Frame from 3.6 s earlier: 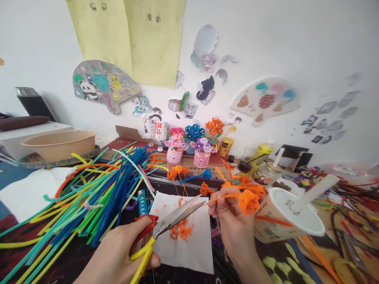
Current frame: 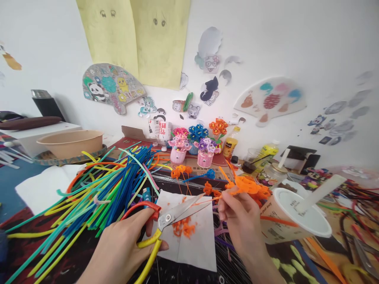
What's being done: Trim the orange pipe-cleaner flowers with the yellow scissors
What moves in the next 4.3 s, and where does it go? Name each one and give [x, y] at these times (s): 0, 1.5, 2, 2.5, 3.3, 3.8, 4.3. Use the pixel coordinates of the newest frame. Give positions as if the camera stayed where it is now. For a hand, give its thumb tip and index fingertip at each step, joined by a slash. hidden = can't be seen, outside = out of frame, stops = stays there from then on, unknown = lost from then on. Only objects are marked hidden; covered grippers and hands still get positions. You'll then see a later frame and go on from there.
yellow and red scissors: [165, 220] [161, 217] [167, 224] [168, 226] [166, 226] [166, 228] [165, 223]
orange pipe-cleaner flower: [244, 185] [245, 188] [242, 198] [246, 208] [241, 198] [241, 196] [239, 196]
left hand: [160, 242]/[151, 233] [153, 239]/[153, 225] [161, 246]/[158, 237] [163, 250]/[157, 248] [164, 245]/[151, 253] [163, 247]/[153, 255] [154, 249]/[156, 241]
right hand: [224, 194]/[227, 201] [222, 194]/[222, 201] [216, 198]/[217, 203] [218, 199]/[218, 208] [220, 195]/[220, 196] [224, 194]/[226, 193] [225, 193]/[226, 196]

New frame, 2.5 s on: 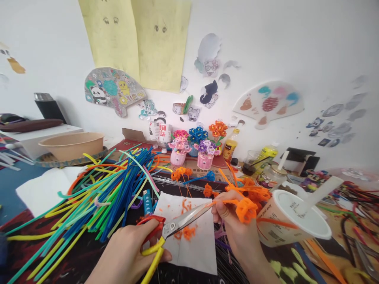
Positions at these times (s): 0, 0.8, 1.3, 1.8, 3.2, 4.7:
orange pipe-cleaner flower: [246, 210] [241, 200] [241, 197] [239, 197] [236, 194] [236, 194]
left hand: [164, 253]/[157, 250] [164, 248]/[151, 256] [163, 249]/[153, 257] [155, 251]/[157, 244] [159, 252]/[157, 249] [166, 250]/[159, 252]
right hand: [218, 201]/[218, 210] [220, 197]/[220, 198] [224, 196]/[226, 195] [225, 195]/[226, 198] [223, 194]/[225, 202] [223, 193]/[223, 200]

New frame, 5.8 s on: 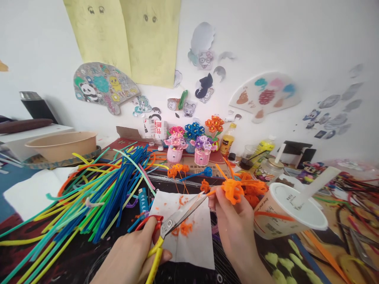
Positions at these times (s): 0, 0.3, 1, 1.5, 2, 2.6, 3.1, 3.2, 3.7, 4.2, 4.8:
yellow and red scissors: [166, 226] [168, 228] [168, 229] [168, 228] [169, 228] [168, 226] [168, 225] [168, 225] [170, 227] [170, 228] [169, 233]
orange pipe-cleaner flower: [232, 191] [233, 190] [233, 189] [233, 189] [233, 188] [232, 189] [232, 190] [231, 190] [233, 190] [233, 191] [237, 204]
left hand: [158, 248]/[157, 242] [161, 248]/[157, 244] [160, 247]/[158, 245] [161, 245]/[159, 245] [160, 246]/[158, 245] [159, 243]/[157, 238] [161, 243]/[156, 242] [161, 244]/[156, 243] [161, 246]/[157, 246] [163, 245]/[158, 248] [173, 249]/[159, 266]
right hand: [218, 188]/[218, 196] [219, 189]/[219, 194] [220, 188]/[221, 193] [220, 188]/[221, 194] [221, 186]/[221, 192] [219, 188]/[218, 193] [218, 188]/[219, 197] [218, 188]/[219, 197] [219, 189]/[219, 192] [219, 190]/[220, 193] [206, 199]/[203, 196]

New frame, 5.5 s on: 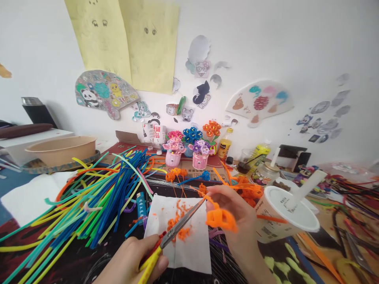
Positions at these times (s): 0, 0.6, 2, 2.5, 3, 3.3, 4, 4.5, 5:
yellow and red scissors: [166, 238] hidden [157, 212] [150, 206] [151, 214] [153, 216] [149, 209] stops
orange pipe-cleaner flower: [221, 219] [228, 195] [198, 203] [195, 192] [192, 190] [188, 191] [182, 190] [189, 198] [193, 209]

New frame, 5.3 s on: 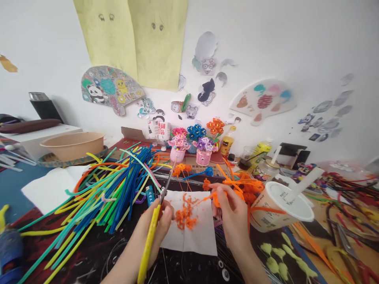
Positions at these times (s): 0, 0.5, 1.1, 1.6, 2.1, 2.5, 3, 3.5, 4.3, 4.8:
yellow and red scissors: [161, 200] [182, 219] [186, 222] [187, 223] [186, 224] [184, 222] [185, 224] [184, 224] [177, 214] [182, 220]
orange pipe-cleaner flower: [217, 198] [240, 195] [241, 196] [241, 196] [241, 195] [241, 195] [240, 196] [240, 196] [236, 194] [230, 196]
left hand: [175, 207]/[171, 219] [180, 234]/[174, 228] [186, 239]/[172, 239] [182, 241]/[171, 242] [180, 244]/[173, 244] [183, 238]/[176, 234] [183, 240]/[175, 238] [181, 236]/[174, 238] [172, 232]/[169, 229] [178, 237]/[171, 231]
right hand: [218, 188]/[210, 191] [248, 187]/[236, 185] [250, 187]/[237, 187] [251, 187]/[238, 187] [250, 187]/[238, 187] [250, 188]/[237, 186] [249, 188]/[237, 188] [249, 189]/[237, 188] [244, 186]/[232, 186] [236, 189]/[225, 187]

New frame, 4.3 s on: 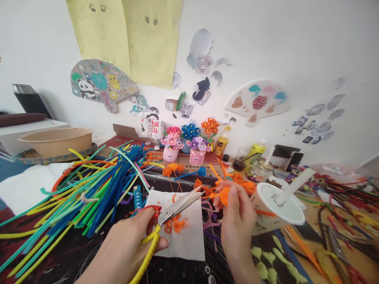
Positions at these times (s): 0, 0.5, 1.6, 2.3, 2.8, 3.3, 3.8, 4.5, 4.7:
yellow and red scissors: [163, 217] [169, 223] [168, 225] [170, 224] [170, 225] stops
orange pipe-cleaner flower: [225, 196] [219, 198] [216, 199] [216, 200] [215, 200] [217, 199] stops
left hand: [156, 236]/[154, 233] [163, 241]/[157, 234] [162, 240]/[152, 244] [166, 243]/[158, 238] [166, 239]/[156, 241] [161, 244]/[156, 242] [167, 245]/[157, 242] stops
right hand: [233, 188]/[222, 188] [225, 190]/[213, 188] [223, 191]/[211, 188] [221, 191]/[210, 189] [219, 191]/[209, 189] [222, 190]/[212, 188] [227, 189]/[216, 189] stops

